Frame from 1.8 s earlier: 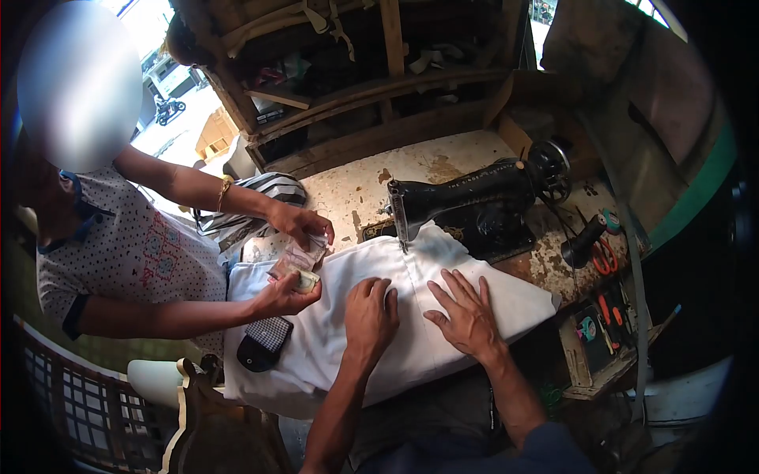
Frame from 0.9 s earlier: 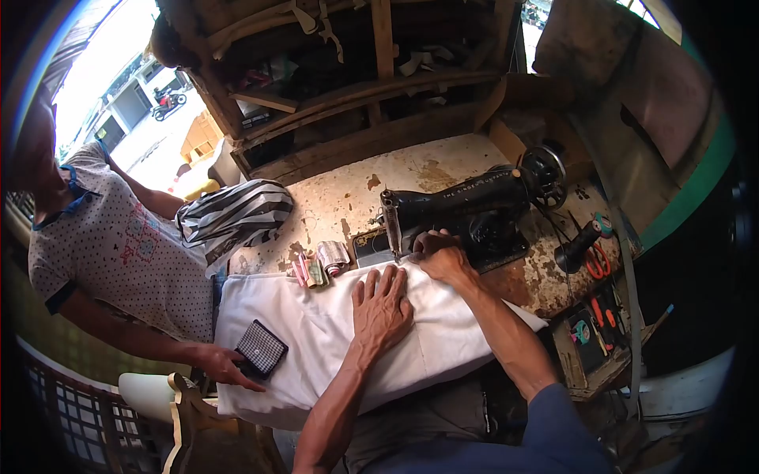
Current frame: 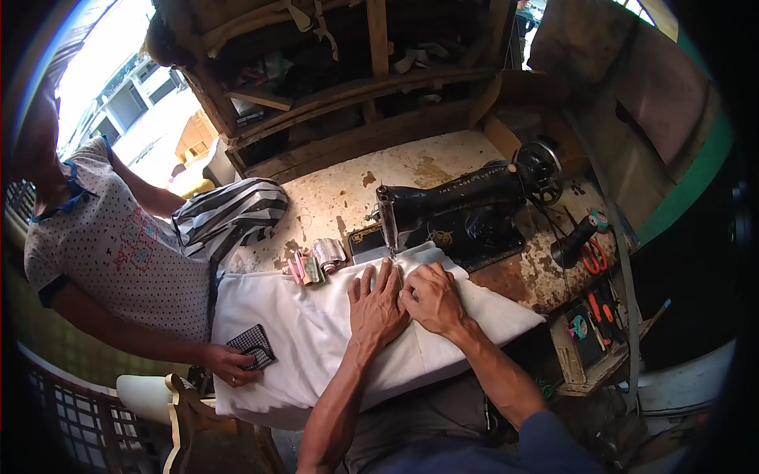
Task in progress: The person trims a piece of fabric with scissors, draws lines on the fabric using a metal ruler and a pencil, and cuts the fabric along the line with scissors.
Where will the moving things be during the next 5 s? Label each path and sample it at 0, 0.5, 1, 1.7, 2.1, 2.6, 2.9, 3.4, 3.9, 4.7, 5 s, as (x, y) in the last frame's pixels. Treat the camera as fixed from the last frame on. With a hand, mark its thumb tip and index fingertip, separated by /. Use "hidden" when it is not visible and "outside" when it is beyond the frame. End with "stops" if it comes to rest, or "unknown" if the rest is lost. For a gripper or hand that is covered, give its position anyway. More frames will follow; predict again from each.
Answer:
right hand: (404, 288)/(413, 287) (412, 303)/(416, 297) (523, 120)/(530, 123) (549, 145)/(546, 149) (563, 169)/(554, 171) (417, 244)/(418, 247) (413, 276)/(411, 255) (392, 222)/(388, 210) (409, 251)/(403, 241) (534, 136)/(535, 135) (527, 136)/(529, 143)

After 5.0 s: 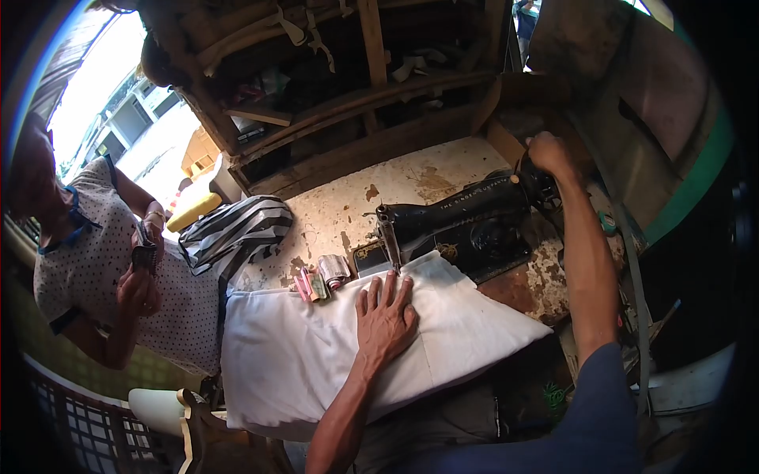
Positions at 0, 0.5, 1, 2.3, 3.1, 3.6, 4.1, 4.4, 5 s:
white fabric with grey backing: (380, 340) (382, 340) (383, 336) (381, 327) (377, 322) (373, 312) (374, 310) (378, 316) (384, 310)
right hand: (533, 137)/(536, 143) (418, 286)/(411, 270) (415, 280)/(410, 259) (407, 260)/(403, 252) (407, 250)/(404, 244) (398, 247)/(388, 226) (414, 298)/(417, 271) (440, 320)/(436, 291) (415, 278)/(412, 251)

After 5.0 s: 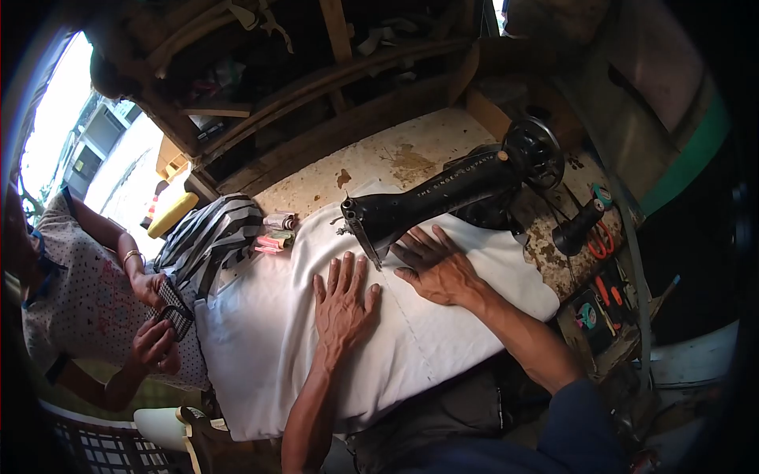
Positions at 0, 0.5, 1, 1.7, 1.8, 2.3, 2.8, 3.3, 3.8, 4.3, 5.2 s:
white fabric with grey backing: (370, 308) (369, 302) (365, 298) (362, 298) (361, 296) (363, 299) (360, 294) (355, 289) (350, 287) (342, 282) (336, 279)
left hand: (374, 286)/(359, 255) (366, 269)/(351, 242) (359, 258)/(346, 235) (353, 245)/(340, 219) (354, 254)/(341, 229) (375, 290)/(363, 258) (367, 274)/(354, 245) (361, 262)/(347, 233) (373, 286)/(357, 254) (366, 271)/(350, 240) (353, 248)/(339, 220)
right hand: (399, 270)/(394, 240) (391, 258)/(391, 235) (389, 243)/(396, 237) (396, 229)/(384, 214) (394, 249)/(389, 233) (397, 272)/(393, 241) (388, 257)/(388, 234) (387, 242)/(390, 234) (393, 271)/(391, 245) (388, 254)/(389, 240) (383, 247)/(365, 214)

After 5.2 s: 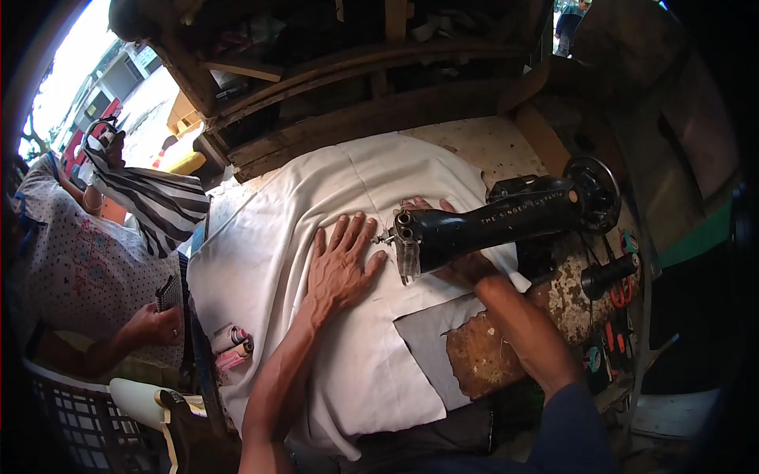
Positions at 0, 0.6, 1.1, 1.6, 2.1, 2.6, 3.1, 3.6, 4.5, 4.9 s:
white fabric with grey backing: (350, 278) (340, 276) (336, 274) (338, 275) (327, 285) (313, 288) stops
bunch of folded banknotes: (232, 347) (232, 347) (232, 347) (232, 347) (232, 347) (224, 328) (483, 420) (523, 402) (312, 381) (313, 385)
left hand: (380, 253)/(368, 217) (372, 238)/(362, 202) (368, 225)/(358, 194) (363, 222)/(353, 193) (385, 270)/(378, 237) (229, 333)/(220, 302) (469, 429)/(473, 410) (467, 426)/(463, 385) (288, 374)/(305, 343) (292, 377)/(308, 349)
right hand: (412, 256)/(400, 217) (403, 234)/(393, 198) (395, 221)/(386, 189) (418, 230)/(416, 215) (441, 241)/(428, 239) (496, 366)/(484, 353) (465, 447)/(493, 405) (513, 418)/(528, 382) (370, 368)/(360, 355) (372, 368)/(362, 357)

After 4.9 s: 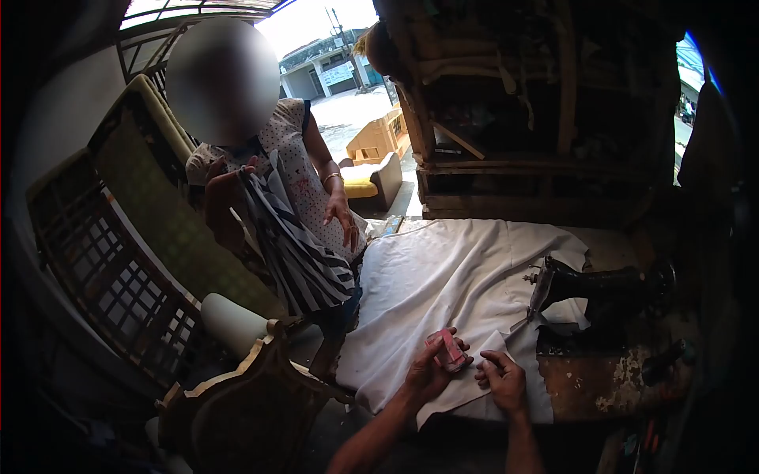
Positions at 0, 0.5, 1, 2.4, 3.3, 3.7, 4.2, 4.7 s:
white fabric with grey backing: (451, 310) (451, 310) (451, 310) (451, 310) (463, 312) (443, 317) (409, 318) (414, 336)
bunch of folded banknotes: (447, 350) (448, 351) (449, 352) (684, 262) hidden hidden hidden hidden
left hand: (438, 337)/(453, 328) (440, 338)/(454, 331) (442, 339)/(455, 332) (480, 343)/(486, 336) (514, 313)/(523, 299) (467, 295)/(470, 277) (429, 326)/(438, 310) (442, 329)/(440, 321)
right hand: (486, 360)/(481, 352) (485, 361)/(481, 353) (486, 360)/(481, 353) (687, 271)/(694, 268) (677, 294)/(679, 302) (670, 255)/(671, 262) (677, 429)/(673, 429) (673, 376)/(682, 368)

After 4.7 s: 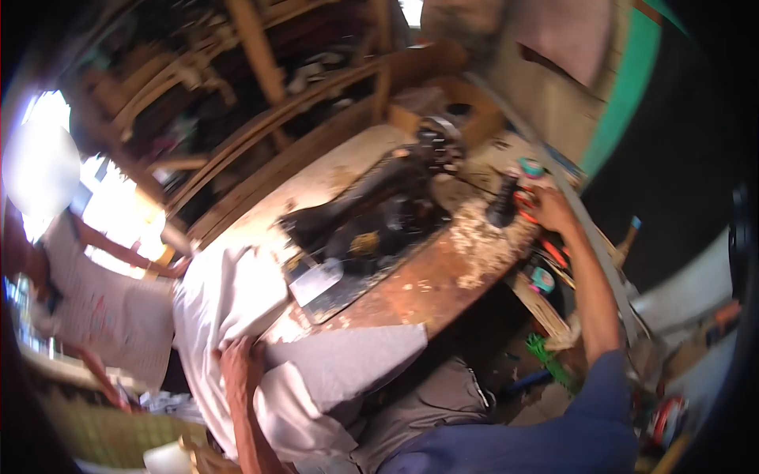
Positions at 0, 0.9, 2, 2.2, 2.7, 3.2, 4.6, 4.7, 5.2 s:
white fabric with grey backing: (267, 355) (256, 347) (290, 340) (294, 340) (281, 340) (278, 346) stops
orange-handled scissors: (527, 204) (338, 385) (300, 386) (306, 358) (384, 396) (396, 427) (371, 417) stops
left hand: (262, 344)/(256, 338) (292, 372)/(288, 367) (225, 284)/(217, 274) (217, 271)/(207, 262) (351, 405)/(322, 377) (339, 412)/(329, 397) (347, 423)/(342, 408) (349, 425)/(344, 411) (354, 433)/(349, 419)
right hand: (530, 199)/(534, 186) (339, 407)/(333, 384) (310, 395)/(283, 371) (318, 367)/(291, 344) (387, 418)/(395, 386) (391, 444)/(406, 433) (364, 429)/(379, 430) (362, 430)/(377, 427) (360, 426)/(375, 425)

